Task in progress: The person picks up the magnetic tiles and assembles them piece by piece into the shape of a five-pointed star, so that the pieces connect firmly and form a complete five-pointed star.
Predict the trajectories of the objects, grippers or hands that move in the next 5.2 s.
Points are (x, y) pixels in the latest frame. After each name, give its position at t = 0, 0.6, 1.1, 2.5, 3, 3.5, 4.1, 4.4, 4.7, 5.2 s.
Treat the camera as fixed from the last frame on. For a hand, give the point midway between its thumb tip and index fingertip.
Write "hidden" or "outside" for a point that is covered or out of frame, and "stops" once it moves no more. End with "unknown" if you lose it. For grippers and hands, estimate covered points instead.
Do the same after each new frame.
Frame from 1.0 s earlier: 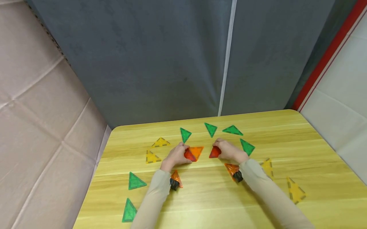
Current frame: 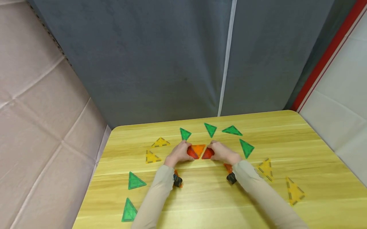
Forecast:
orange triangular tile: (229, 168) (229, 168) (229, 168) (231, 170) (220, 169) (212, 167) (209, 164) stops
right hand: (209, 154) (209, 153) (219, 157) (233, 174) (223, 174) (214, 172) (211, 169) (211, 169) (210, 169) (206, 157)

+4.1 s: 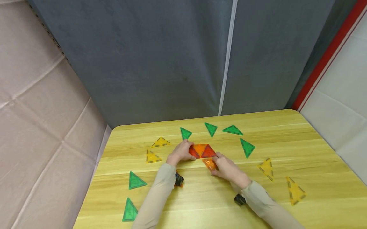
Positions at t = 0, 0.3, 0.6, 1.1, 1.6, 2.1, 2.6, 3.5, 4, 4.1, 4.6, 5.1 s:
orange triangular tile: (178, 176) (178, 176) (178, 176) (178, 176) (178, 176) (176, 179) (177, 179) (180, 175) (180, 176) (181, 175) (187, 171) (191, 167)
left hand: (195, 152) (195, 153) (195, 153) (193, 153) (182, 164) (177, 178) (179, 180) (177, 177) (179, 178) (179, 177) (185, 174) (189, 171)
right hand: (212, 169) (212, 169) (211, 168) (207, 157) (207, 155) unknown

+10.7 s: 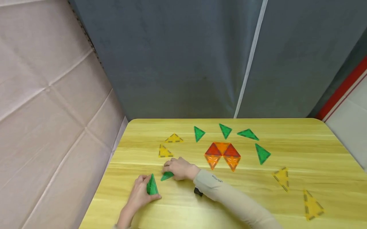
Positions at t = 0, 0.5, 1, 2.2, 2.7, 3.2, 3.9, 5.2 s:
green triangular tile: (152, 186) (159, 181) (171, 174) (181, 164) stops
green triangular tile: (167, 175) (181, 170) (186, 170) (187, 165) (190, 164) stops
yellow triangular tile: (165, 152) (165, 152) (165, 152) (165, 152) (165, 152) (166, 151) (172, 144) (178, 141)
yellow triangular tile: (174, 139) (174, 139) (174, 139) (174, 139) (174, 139) (172, 138) (180, 137) (183, 140)
left hand: (155, 188) (162, 182) (174, 175) (184, 165) (169, 155) (165, 150) (174, 144) (179, 141)
right hand: (167, 175) (178, 170) (182, 169) (187, 168) (184, 149) (174, 141) (181, 139) (184, 145)

